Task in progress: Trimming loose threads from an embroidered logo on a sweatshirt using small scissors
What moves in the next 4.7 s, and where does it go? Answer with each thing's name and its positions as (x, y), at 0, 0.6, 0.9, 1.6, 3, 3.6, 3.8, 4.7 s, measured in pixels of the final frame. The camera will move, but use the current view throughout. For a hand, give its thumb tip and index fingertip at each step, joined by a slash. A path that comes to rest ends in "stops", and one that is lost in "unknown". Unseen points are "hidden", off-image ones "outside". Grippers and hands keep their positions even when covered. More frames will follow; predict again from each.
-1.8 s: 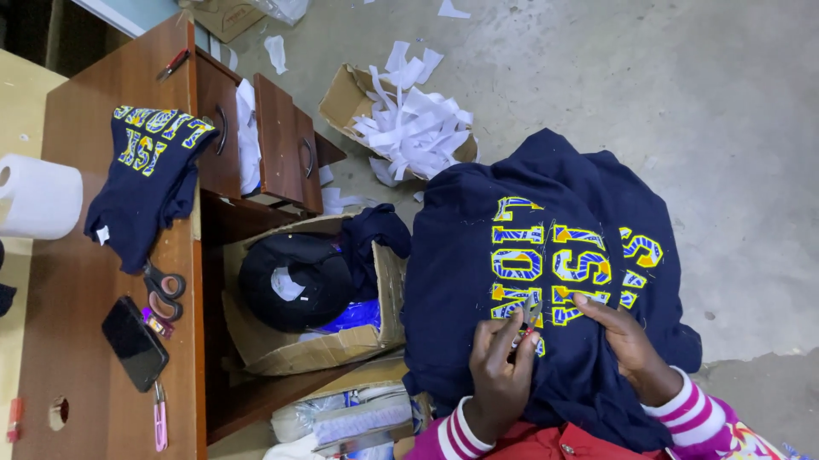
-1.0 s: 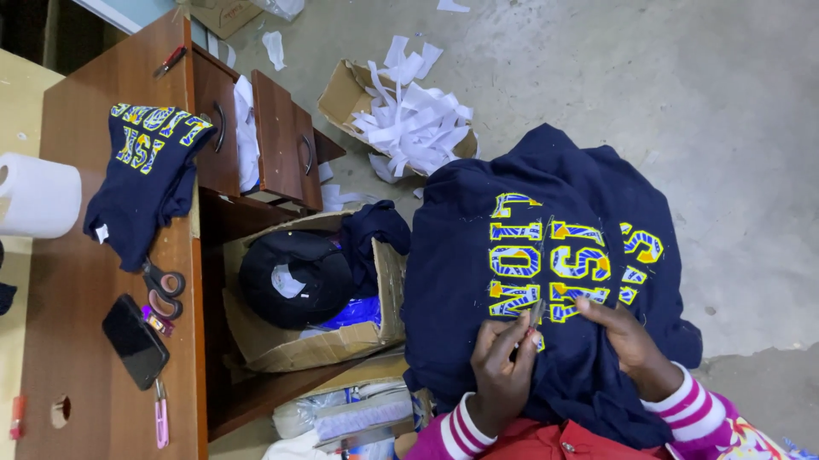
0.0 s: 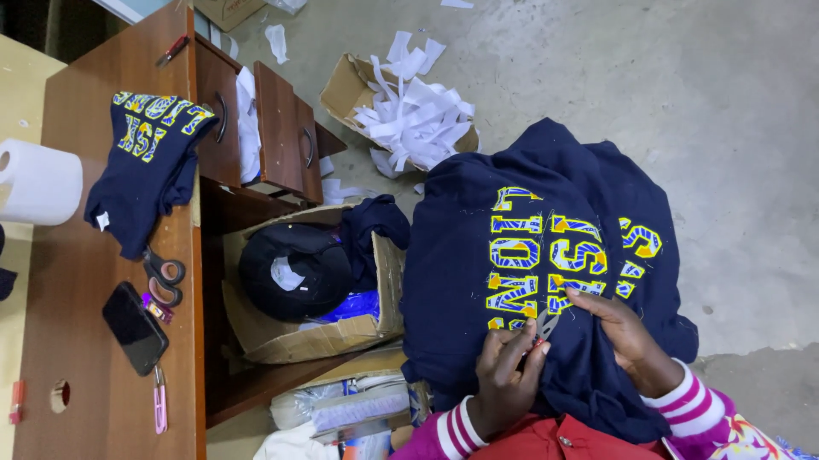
navy sweatshirt with embroidered logo: (543, 259) (544, 259) (543, 260) (544, 261) (549, 246) (557, 248) (561, 249) (552, 251)
small red thread snips: (541, 331) (539, 331) (539, 331) (536, 328) (575, 380) (491, 340) (510, 372) hidden
left hand: (541, 343)/(531, 323) (534, 345)/(528, 327) (536, 344)/(530, 326) (537, 343)/(526, 322) (569, 387)/(587, 364) (510, 356)/(519, 338) (517, 391)/(551, 382) (502, 234)/(508, 215)
right hand: (569, 293)/(551, 285) (573, 294)/(560, 283) (573, 293)/(557, 286) (574, 297)/(559, 289) (572, 284)/(559, 272) (569, 297)/(555, 287) (581, 300)/(543, 295) (581, 346)/(578, 321)

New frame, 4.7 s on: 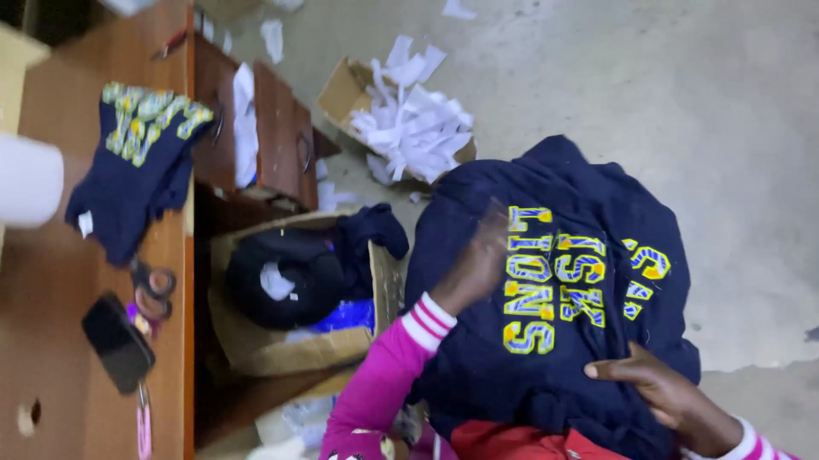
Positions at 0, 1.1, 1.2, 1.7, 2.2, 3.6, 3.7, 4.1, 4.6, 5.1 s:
small red thread snips: hidden (592, 379) (580, 354) (558, 343) (540, 334) (528, 268) (530, 268) (541, 260) (555, 233) (507, 224)
left hand: (510, 254)/(518, 236) (589, 378)/(616, 390) (585, 367)/(608, 383) (591, 269)/(627, 266) (554, 335)/(570, 338) (532, 279)/(531, 254) (535, 276)/(534, 255) (541, 270)/(541, 256) (556, 245)/(554, 227) (514, 226)/(508, 212)
right hand: (581, 371)/(575, 344) (625, 225)/(632, 221) (633, 219)/(635, 217) (650, 221)/(644, 216) (625, 222)/(651, 191) (559, 253)/(561, 255) (555, 257)/(556, 258) (565, 234)/(564, 234) (577, 212)/(568, 216) (539, 229)/(553, 213)

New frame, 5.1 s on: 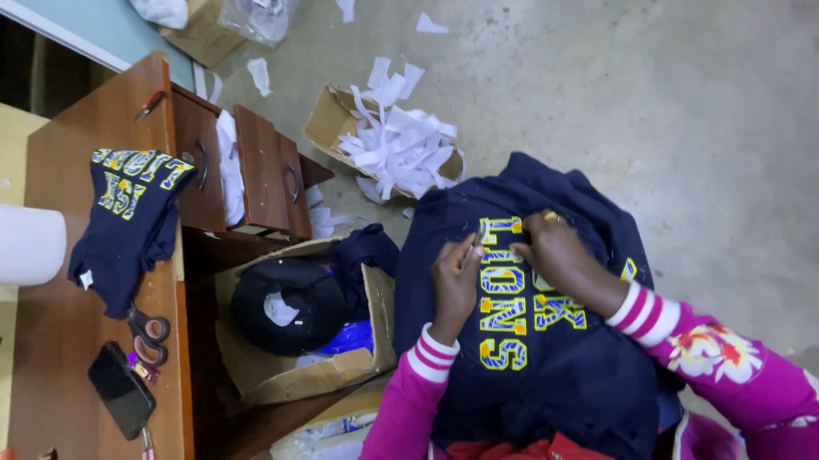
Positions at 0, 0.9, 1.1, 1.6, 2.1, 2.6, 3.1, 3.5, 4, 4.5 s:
navy sweatshirt with embroidered logo: (529, 287) (528, 288) (527, 285) (528, 281) (526, 282) (525, 280) (525, 281) (520, 288) (536, 344) (555, 328)
small red thread snips: (475, 245) (492, 247) (498, 248) (509, 237) (495, 235) (507, 238) (502, 236) (538, 395) (598, 448) (519, 320)
left hand: (481, 246)/(476, 233) (498, 254)/(488, 237) (502, 254)/(494, 237) (511, 248)/(505, 231) (498, 245)/(489, 230) (510, 247)/(500, 232) (504, 253)/(499, 237) (541, 397)/(539, 388) outside (519, 333)/(522, 309)
right hand: (513, 243)/(525, 226) (526, 243)/(527, 244) (522, 229)/(528, 229) (523, 226)/(531, 226) (521, 225)/(524, 226) (522, 222)/(522, 219) (531, 213)/(538, 219) (643, 291)/(636, 284) (526, 339)/(517, 303) (574, 309)/(569, 282)

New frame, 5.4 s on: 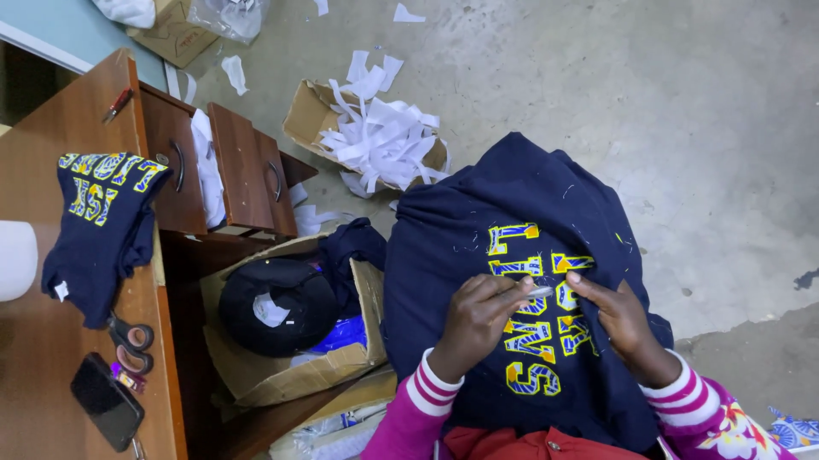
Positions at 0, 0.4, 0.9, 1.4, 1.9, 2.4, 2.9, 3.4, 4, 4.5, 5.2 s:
small red thread snips: (534, 294) (516, 286) (523, 284) (529, 288) (528, 288) (528, 290) (530, 289) (519, 311) (515, 304) (528, 314) (540, 331)
left hand: (527, 303)/(533, 282) (514, 296)/(514, 274) (514, 295)/(518, 274) (519, 298)/(519, 275) (519, 300)/(518, 277) (516, 301)/(519, 280) (518, 301)/(521, 280) (519, 321)/(518, 297) (511, 315)/(509, 288) (522, 321)/(522, 299) (544, 341)/(527, 316)
right hand: (585, 278)/(581, 258) (583, 279)/(578, 259) (578, 295)/(573, 268) (574, 298)/(567, 273) (580, 305)/(567, 286) (588, 303)/(570, 288) (592, 301)/(571, 287) (571, 280)/(562, 252) (581, 305)/(567, 285) (574, 280)/(566, 252) (564, 285)/(566, 252)

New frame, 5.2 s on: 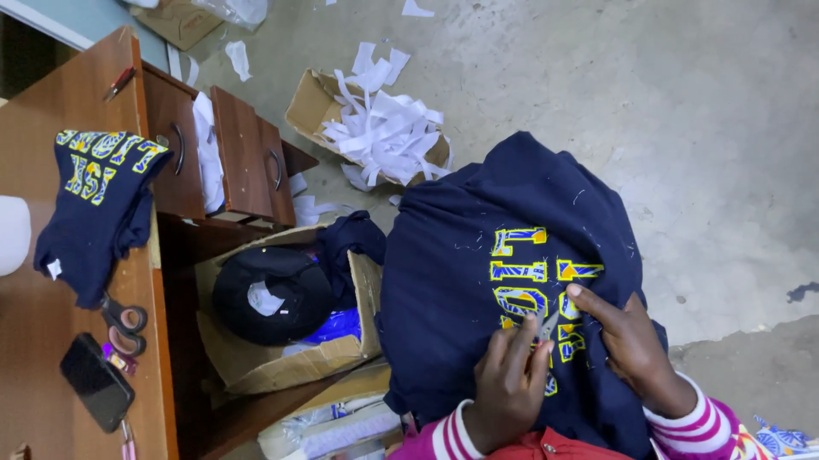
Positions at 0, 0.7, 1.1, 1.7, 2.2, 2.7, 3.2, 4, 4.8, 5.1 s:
navy sweatshirt with embroidered logo: (552, 300) (553, 305) (553, 306) (552, 305) (556, 305) (554, 304) (554, 300) (536, 266) (535, 278) (537, 280)
small red thread snips: (543, 331) (542, 329) (540, 326) (540, 327) (549, 340) (542, 336) (551, 329) (481, 235) (434, 249) (457, 261)
left hand: (546, 341)/(531, 316) (548, 348)/(534, 321) (545, 345)/(532, 319) (545, 346)/(532, 319) (552, 355)/(535, 327) (549, 350)/(533, 323) (546, 348)/(541, 323) (479, 264)/(484, 238) (459, 268)/(432, 229) (459, 271)/(447, 244)
right hand: (569, 286)/(570, 253) (583, 312)/(576, 289) (576, 321)/(574, 298) (579, 322)/(575, 298) (578, 293)/(586, 253) (587, 325)/(579, 294) (587, 331)/(570, 300) (539, 259)/(529, 246) (554, 231)/(520, 240) (556, 233)/(521, 242)

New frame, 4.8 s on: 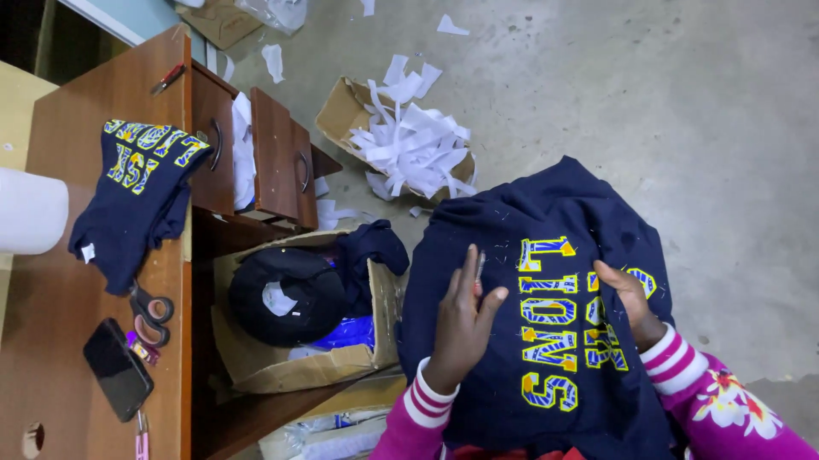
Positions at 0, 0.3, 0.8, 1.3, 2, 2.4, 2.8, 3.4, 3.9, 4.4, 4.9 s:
small red thread snips: (479, 271) (502, 285) (506, 280) (512, 272) (507, 314) (506, 312) (511, 304) (514, 330) (518, 333) (513, 326) (514, 317)
left hand: (503, 293)/(478, 250) (502, 296)/(493, 267) (502, 292)/(499, 271) (506, 286)/(505, 264) (504, 325)/(502, 301) (500, 321)/(496, 299) (497, 314)/(503, 294) (510, 339)/(506, 315) (514, 337)/(513, 316) (507, 335)/(504, 315) (507, 331)/(506, 309)

